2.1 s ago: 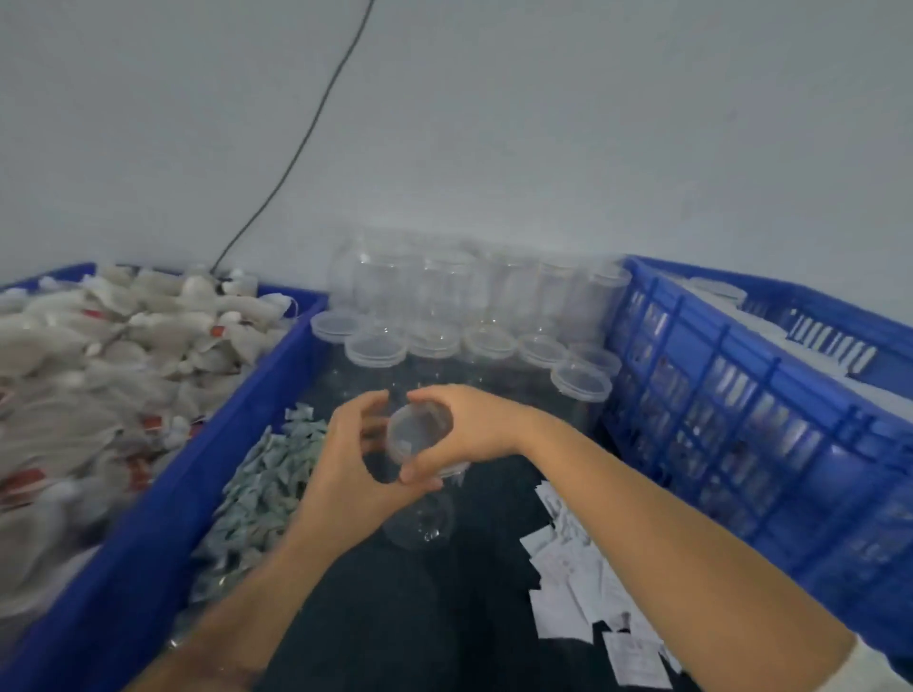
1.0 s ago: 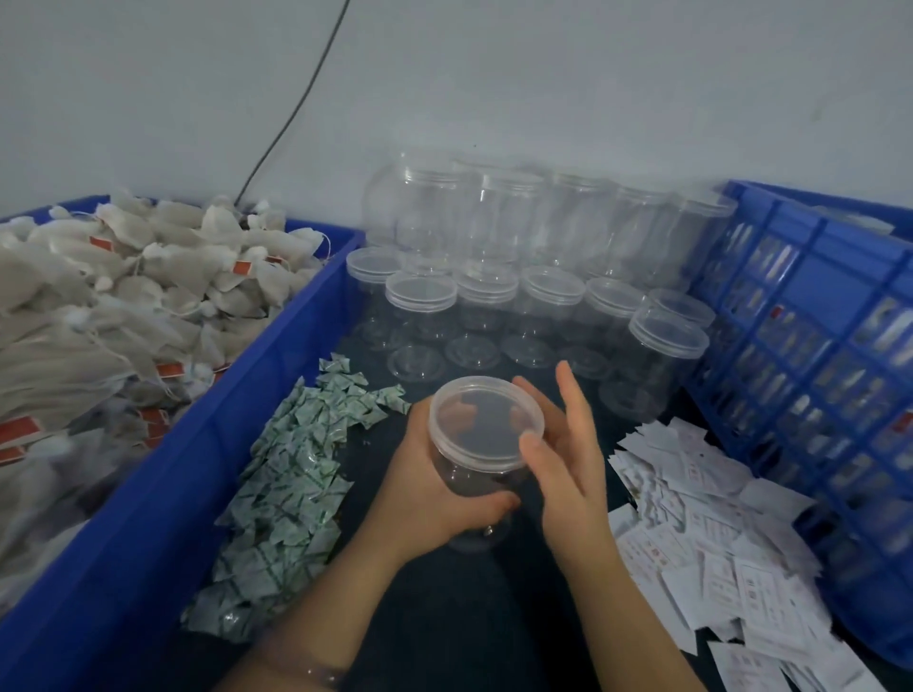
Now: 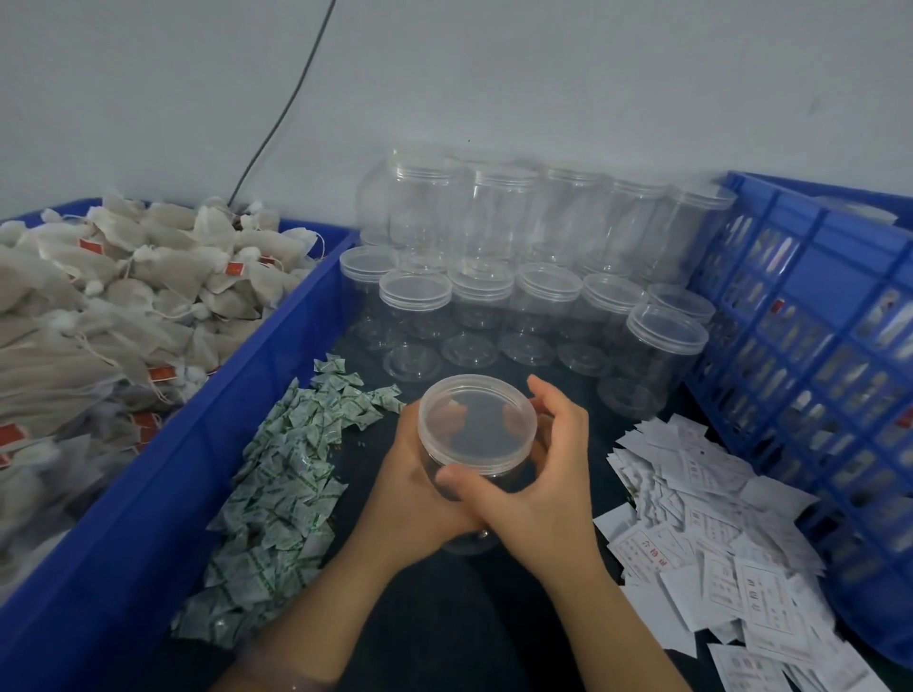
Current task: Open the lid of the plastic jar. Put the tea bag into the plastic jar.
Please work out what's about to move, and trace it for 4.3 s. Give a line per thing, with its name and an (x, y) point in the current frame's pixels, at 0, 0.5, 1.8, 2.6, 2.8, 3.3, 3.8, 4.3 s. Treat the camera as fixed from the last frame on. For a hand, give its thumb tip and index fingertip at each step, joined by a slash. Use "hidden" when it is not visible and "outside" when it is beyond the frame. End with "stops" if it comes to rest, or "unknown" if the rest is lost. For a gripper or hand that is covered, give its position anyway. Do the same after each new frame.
clear plastic jar: (474, 482) (478, 480) (441, 467) (387, 463) (390, 465) (295, 388) (321, 437) (334, 432)
clear plastic jar lid: (476, 421) (544, 389) (528, 467) stops
white tea bag: hidden hidden hidden hidden hidden (111, 216) (329, 459) (319, 467)
left hand: (500, 502)/(457, 406) (515, 514)/(468, 401) (399, 256)/(404, 216) (31, 284)/outside (6, 286)/outside (124, 226)/(111, 224) (340, 386)/(355, 344) outside
right hand: (445, 481)/(524, 373) (519, 428)/(583, 360) (402, 527)/(473, 408) (342, 537)/(423, 398) (347, 537)/(423, 401) (236, 480)/(331, 321) (258, 510)/(348, 385) (271, 510)/(354, 385)

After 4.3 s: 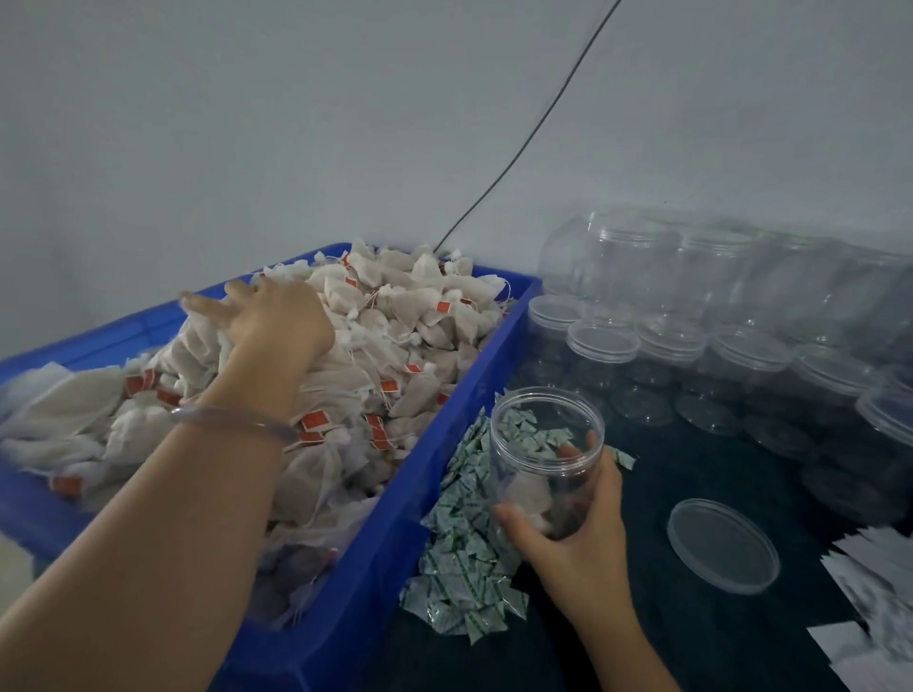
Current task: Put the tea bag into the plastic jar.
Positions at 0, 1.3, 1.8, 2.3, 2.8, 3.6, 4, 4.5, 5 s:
white tea bag: hidden (442, 358) (547, 422) (529, 472) (546, 462) (535, 470) (534, 471) (533, 488) hidden
white tea bag: hidden hidden hidden hidden hidden (469, 299) (559, 337) (545, 430) (548, 496)
left hand: (296, 336)/(285, 311) (428, 343)/(436, 339) (536, 417)/(559, 405) (531, 402)/(550, 377) (410, 371)/(420, 357) (477, 279)/(462, 293) (579, 346)/(586, 298) (541, 444)/(564, 402) (418, 349)/(421, 350)
right hand: (484, 521)/(567, 426) (484, 526)/(555, 428) (484, 521)/(553, 425) (487, 519)/(555, 427) (506, 511)/(585, 420) (494, 517)/(565, 427) stops

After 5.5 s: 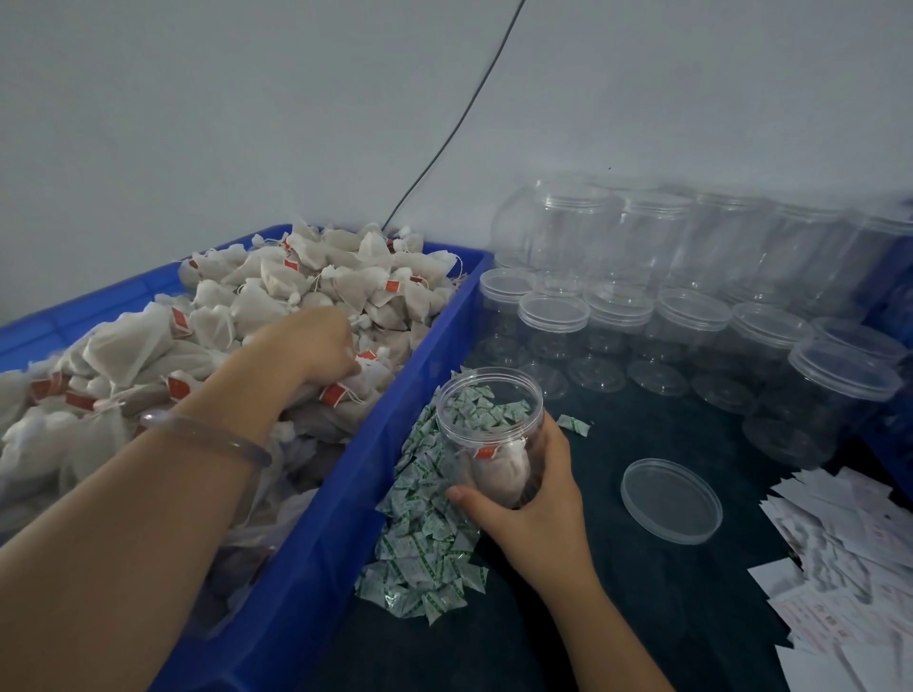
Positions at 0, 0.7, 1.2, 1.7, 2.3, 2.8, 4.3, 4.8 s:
clear plastic jar: (492, 442) (490, 442) (490, 443) (488, 442) (494, 445) (491, 443) (628, 469) (641, 516)
white tea bag: hidden (380, 330) (378, 368) (460, 308) (498, 432) (486, 413) hidden hidden
white tea bag: hidden hidden hidden hidden hidden hidden (630, 450) (641, 495)
left hand: (356, 362)/(339, 365) (365, 296)/(378, 295) (407, 351)/(413, 349) (466, 265)/(469, 250) (485, 418)/(499, 422) (347, 385)/(340, 356) (612, 221)/(632, 248) (490, 447)/(495, 451)
right hand: (444, 504)/(519, 400) (442, 499)/(519, 400) (441, 501)/(520, 402) (441, 498)/(519, 400) (443, 502)/(521, 398) (442, 503)/(520, 400) (569, 526)/(650, 414) (593, 579)/(658, 468)

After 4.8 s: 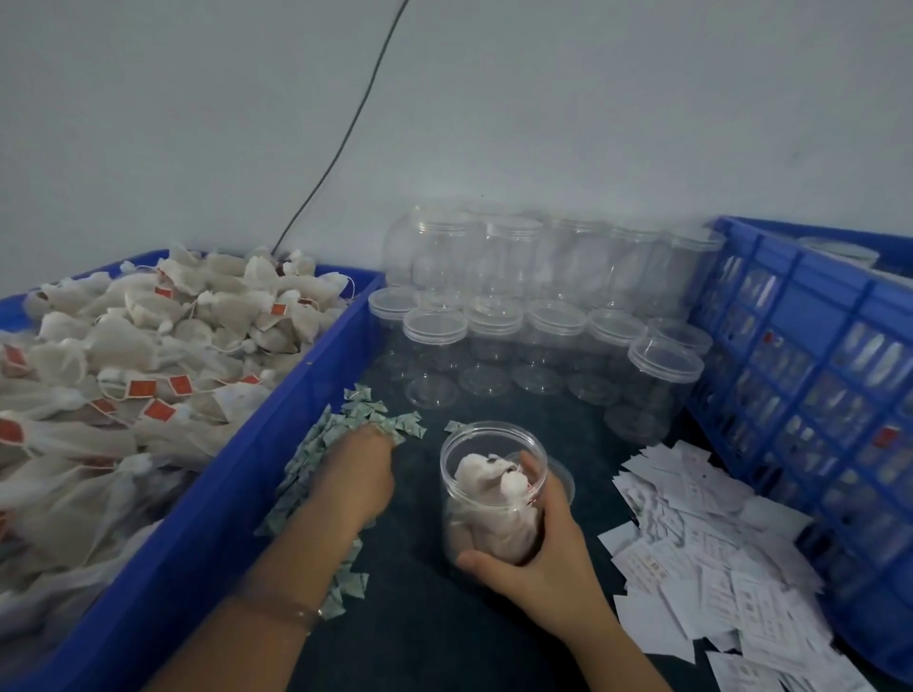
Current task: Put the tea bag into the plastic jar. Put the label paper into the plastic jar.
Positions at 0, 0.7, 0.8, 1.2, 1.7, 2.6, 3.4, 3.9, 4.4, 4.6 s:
small green sachet: hidden hidden (402, 425) (373, 421) hidden hidden hidden hidden hidden hidden
white label paper: hidden hidden hidden hidden hidden hidden (622, 487) (586, 432) (503, 467) (501, 466)
left hand: (378, 458)/(386, 462) (407, 407)/(400, 417) (399, 416)/(401, 418) (388, 427)/(381, 426) (509, 430)/(496, 463) (530, 522)/(489, 433) (531, 517)/(496, 433) (533, 526)/(493, 434) (532, 529)/(493, 432) (536, 528)/(471, 409)
right hand: (456, 563)/(502, 455) (459, 560)/(508, 452) (461, 558)/(507, 454) (461, 557)/(508, 450) (459, 554)/(505, 454) (586, 523)/(593, 534) (607, 484)/(601, 482) (589, 404)/(574, 399) (540, 448)/(570, 428) (535, 483)/(565, 446)

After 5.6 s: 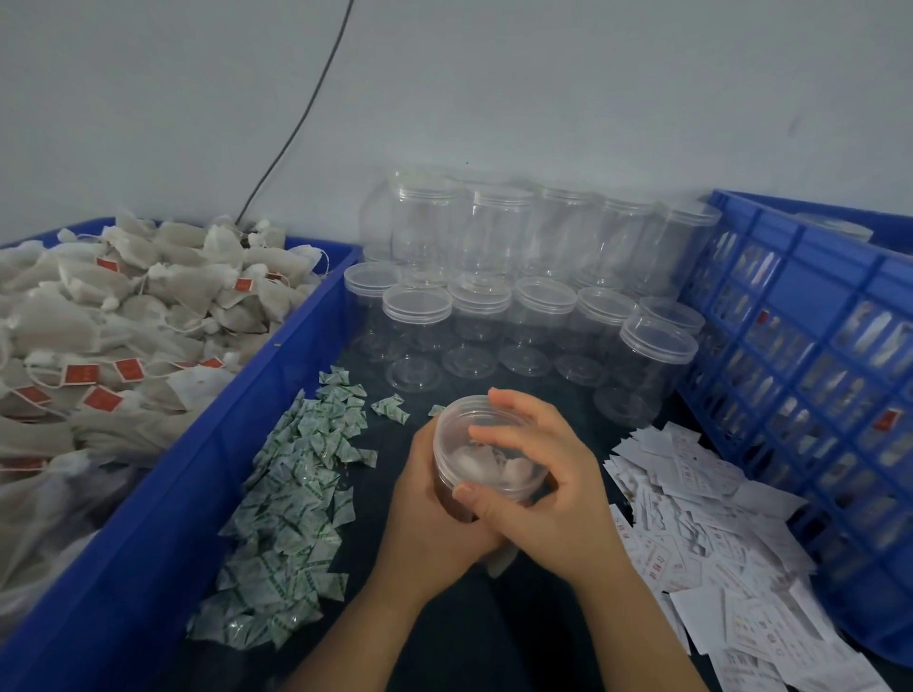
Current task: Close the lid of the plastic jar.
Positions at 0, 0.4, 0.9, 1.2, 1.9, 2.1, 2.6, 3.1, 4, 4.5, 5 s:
clear plastic jar lid: (492, 442) (489, 444) (484, 446) (477, 447) (467, 449) (471, 453) (468, 455) (468, 447) (476, 461) (476, 459) (484, 464)
left hand: (525, 501)/(479, 415) (520, 497)/(479, 413) (510, 513)/(477, 428) (511, 503)/(474, 426) (508, 515)/(475, 435) (503, 514)/(478, 429) (511, 518)/(478, 429) (510, 485)/(495, 443) (512, 526)/(485, 431) (530, 513)/(487, 422) (533, 499)/(513, 449)
right hand: (457, 483)/(469, 423) (448, 498)/(457, 440) (422, 501)/(425, 410) (440, 491)/(424, 394) (401, 487)/(412, 420) (420, 483)/(411, 422) (414, 475)/(412, 426) (403, 447)/(438, 405) (443, 521)/(471, 418) (415, 478)/(436, 406) (423, 475)/(437, 409)

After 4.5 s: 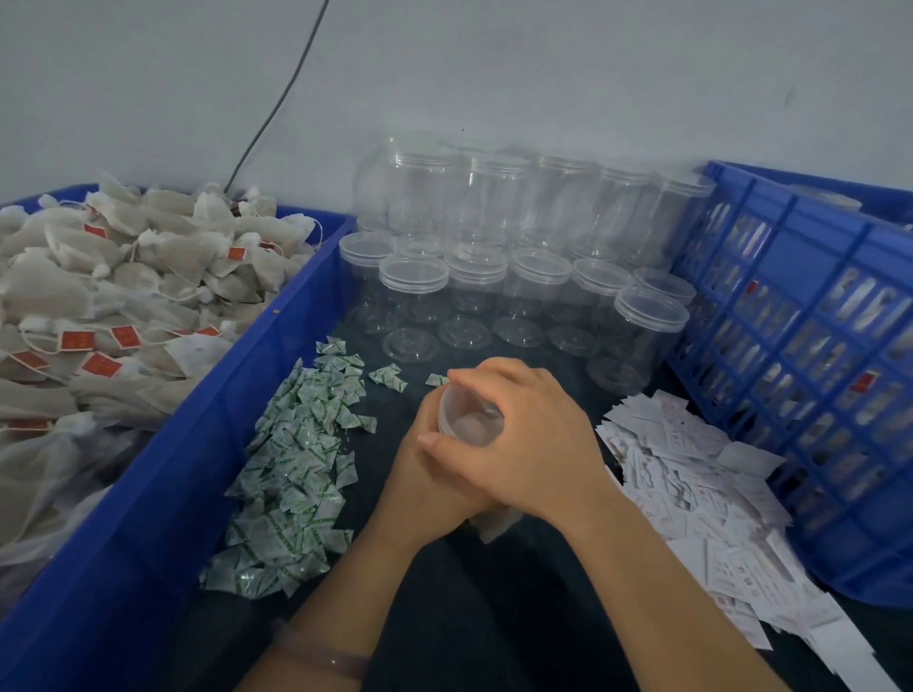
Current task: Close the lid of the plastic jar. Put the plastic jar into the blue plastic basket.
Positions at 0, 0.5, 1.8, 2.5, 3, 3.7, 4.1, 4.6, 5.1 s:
clear plastic jar: (482, 464) (488, 464) (487, 468) (606, 421) outside outside (903, 215) (883, 244) (878, 248)
clear plastic jar lid: (482, 412) (485, 414) (483, 416) (608, 375) outside outside outside (889, 221) (890, 220)
left hand: (529, 470)/(487, 385) (533, 455)/(514, 408) (524, 455)/(516, 415) (655, 431)/(588, 339) outside outside (876, 159)/(874, 167) (854, 191)/(846, 209) (846, 132)/(880, 117)
right hand: (419, 438)/(437, 370) (426, 435)/(438, 373) (430, 441)/(447, 367) (532, 442)/(595, 322) outside outside (897, 216)/outside (905, 263)/(879, 221) (899, 210)/(904, 173)

